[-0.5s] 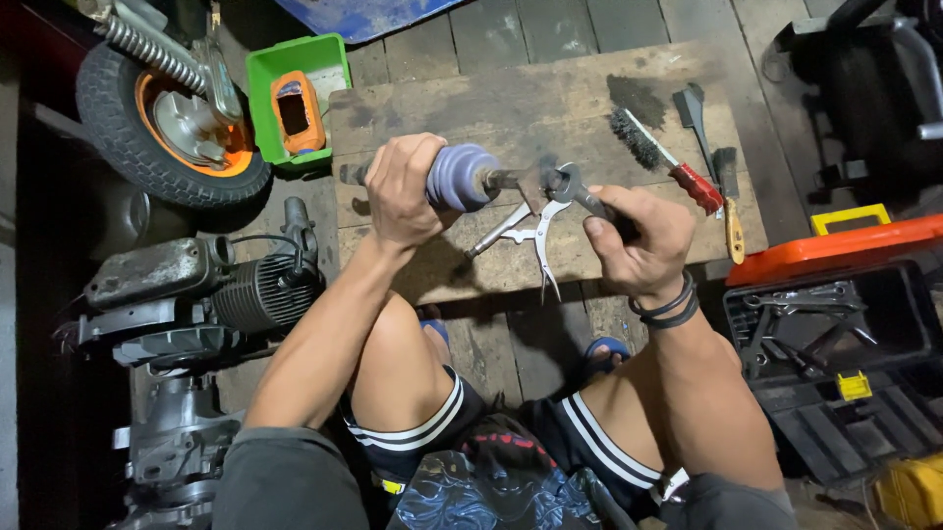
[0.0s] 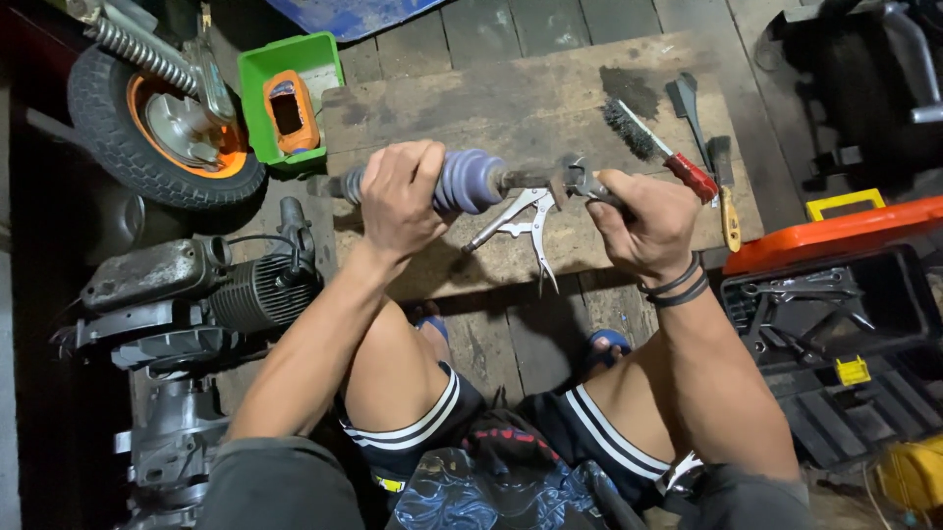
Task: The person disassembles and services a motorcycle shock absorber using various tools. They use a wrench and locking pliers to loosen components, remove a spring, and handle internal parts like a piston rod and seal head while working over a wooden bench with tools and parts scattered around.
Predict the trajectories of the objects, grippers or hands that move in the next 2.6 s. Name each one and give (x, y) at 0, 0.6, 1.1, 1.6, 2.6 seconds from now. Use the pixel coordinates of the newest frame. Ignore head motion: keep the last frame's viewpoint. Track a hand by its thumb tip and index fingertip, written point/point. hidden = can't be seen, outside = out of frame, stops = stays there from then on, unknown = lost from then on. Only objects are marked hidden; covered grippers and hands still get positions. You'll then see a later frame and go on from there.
shock absorber with purple spring: (439, 181) (442, 227) (428, 219) (427, 211) (432, 193)
metal open-end wrench: (604, 193) (681, 124) (554, 208) (534, 202) (535, 213)
left hand: (462, 183)/(441, 146) (482, 249)/(476, 183) (466, 232)/(455, 168) (464, 230)/(449, 163) (444, 179)/(458, 151)
right hand: (593, 201)/(594, 183) (687, 138)/(659, 139) (560, 221)/(546, 199) (540, 214)/(527, 187) (535, 224)/(532, 191)

